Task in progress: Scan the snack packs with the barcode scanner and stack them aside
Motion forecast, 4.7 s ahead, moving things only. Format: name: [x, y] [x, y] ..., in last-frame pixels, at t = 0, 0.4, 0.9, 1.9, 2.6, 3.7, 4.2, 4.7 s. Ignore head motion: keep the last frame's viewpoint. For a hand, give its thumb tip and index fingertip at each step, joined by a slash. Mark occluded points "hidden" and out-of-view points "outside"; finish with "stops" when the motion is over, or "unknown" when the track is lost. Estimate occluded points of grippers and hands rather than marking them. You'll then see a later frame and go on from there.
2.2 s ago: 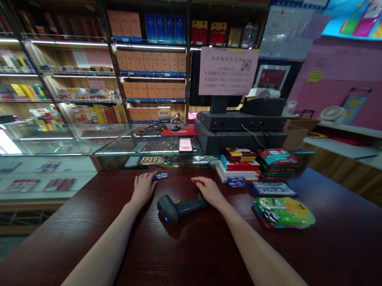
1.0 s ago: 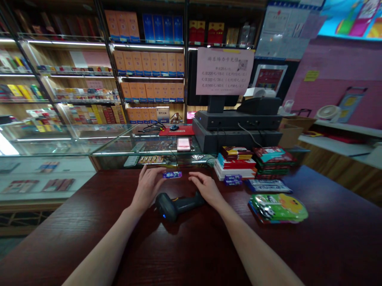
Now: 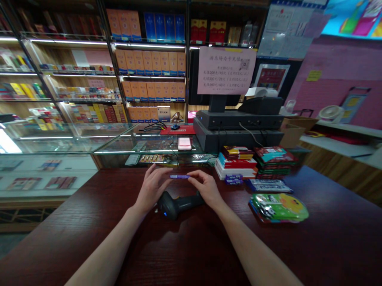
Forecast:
small purple gum pack: [179, 176] [181, 175] [181, 176] [160, 166] [157, 166] [159, 167] [170, 171] [177, 173]
black handheld barcode scanner: [177, 204] [177, 204] [177, 204] [175, 205] [178, 194] [176, 201] [176, 205] [180, 204]
left hand: [170, 179]/[171, 171] [172, 181]/[173, 173] [172, 181]/[174, 177] [151, 172]/[152, 168] [148, 172]/[150, 168] [150, 173]/[152, 169] [161, 174]/[162, 171] [168, 175]/[169, 172]
right hand: [189, 178]/[188, 176] [192, 177]/[189, 173] [192, 177]/[189, 173] [181, 219]/[174, 193] [182, 205]/[178, 188] [182, 212]/[177, 195] [181, 216]/[176, 197] [191, 182]/[188, 175]

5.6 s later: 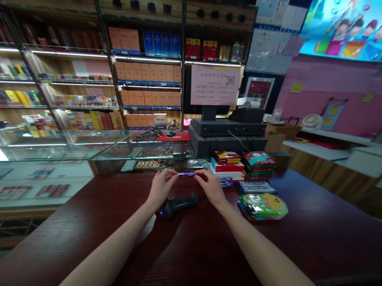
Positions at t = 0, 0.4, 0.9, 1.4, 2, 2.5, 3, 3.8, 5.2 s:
small purple gum pack: [186, 174] [207, 171] [226, 173] [225, 178] stops
left hand: [177, 175]/[176, 176] [197, 175]/[200, 174] [216, 183]/[221, 174] [217, 186]/[219, 179] [216, 188]/[219, 181] [215, 187]/[219, 180] [211, 181]/[211, 172] [173, 162]/[173, 164] [178, 149]/[177, 149]
right hand: [196, 175]/[194, 174] [218, 172]/[217, 171] [236, 176]/[234, 175] [238, 181]/[232, 178] [238, 183]/[231, 180] [239, 183]/[232, 181] [233, 182]/[225, 179] [205, 186]/[196, 184] [206, 189]/[197, 189]

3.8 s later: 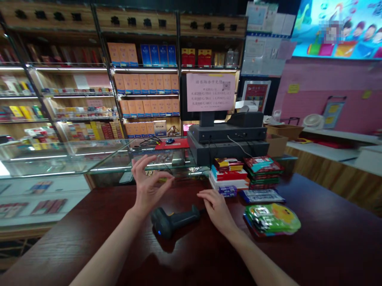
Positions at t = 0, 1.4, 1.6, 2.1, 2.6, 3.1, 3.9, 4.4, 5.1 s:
left hand: [170, 175]/[169, 177] [176, 158]/[176, 158] [173, 156]/[173, 155] [162, 162]/[165, 161] [157, 179]/[165, 178] [156, 193]/[165, 193] [159, 197]/[168, 198] [179, 211]/[183, 206] [179, 210]/[183, 206]
right hand: [206, 199]/[196, 196] [207, 202]/[198, 201] [208, 202]/[198, 202] [208, 202]/[197, 203] [207, 206]/[197, 207] [210, 208]/[199, 209] [195, 220]/[189, 210] [208, 209]/[202, 205] [220, 200]/[212, 196]

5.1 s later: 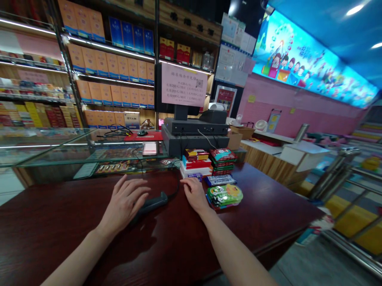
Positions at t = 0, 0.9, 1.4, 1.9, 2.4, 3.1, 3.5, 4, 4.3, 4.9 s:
dark red and yellow snack pack: [195, 152] [195, 152] [197, 153] [197, 154] [194, 155] [161, 161] [144, 165] [145, 175] [144, 177] [142, 178]
left hand: [145, 195]/[150, 191] [173, 166]/[174, 158] [192, 161]/[187, 148] [192, 162]/[189, 149] [187, 164]/[186, 151] [145, 170]/[147, 159] [125, 174]/[127, 165] [126, 173]/[128, 172] [124, 173]/[124, 162] [129, 183]/[129, 160]
right hand: [187, 185]/[180, 182] [206, 159]/[206, 151] [206, 158]/[205, 148] [205, 158]/[204, 149] [203, 161]/[203, 151] [173, 170]/[171, 158] [159, 175]/[157, 165] [161, 172]/[159, 168] [159, 171]/[158, 169] [157, 169]/[156, 168]

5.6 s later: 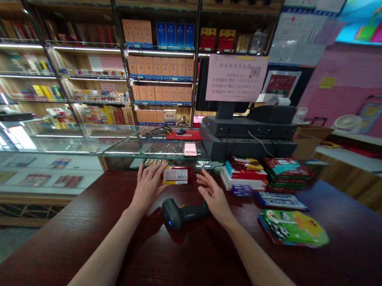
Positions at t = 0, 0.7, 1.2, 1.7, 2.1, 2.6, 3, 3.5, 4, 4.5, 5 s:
black handheld barcode scanner: [184, 214] [182, 214] [189, 199] [191, 197] [185, 215] stops
dark red and yellow snack pack: [177, 175] [164, 171] [162, 170] [162, 170] [162, 170] [166, 171] [173, 174] [184, 181] stops
left hand: [167, 182]/[166, 165] [155, 178]/[153, 163] [152, 178]/[151, 163] [153, 177]/[150, 163] [153, 178]/[150, 162] [156, 178]/[153, 163] [163, 181]/[161, 165] [173, 188]/[173, 168] stops
right hand: [200, 187]/[202, 169] [186, 228]/[181, 203] [193, 209]/[190, 194] [194, 208]/[191, 195] [189, 228]/[184, 208] [188, 236]/[182, 211] [198, 197]/[193, 186] [202, 191]/[201, 175] [201, 191]/[200, 176] [199, 195]/[199, 177] [199, 197]/[199, 175]

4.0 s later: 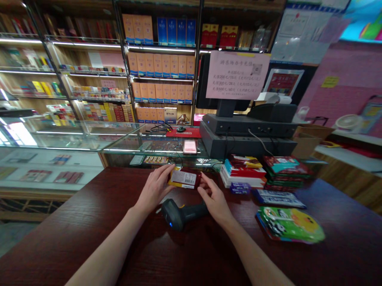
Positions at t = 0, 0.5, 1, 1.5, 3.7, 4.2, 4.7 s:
dark red and yellow snack pack: [184, 179] [184, 180] [184, 180] [186, 178] [140, 183] [134, 190] [134, 192]
left hand: [173, 185]/[174, 165] [173, 186]/[174, 167] [171, 185]/[173, 166] [173, 182]/[173, 169] [128, 182]/[129, 176] [122, 190]/[125, 182] [122, 193]/[126, 183]
right hand: [200, 188]/[200, 173] [198, 192]/[198, 174] [198, 194]/[198, 172] [202, 189]/[200, 171] [152, 195]/[152, 166] [146, 205]/[142, 173] [145, 206]/[143, 174]

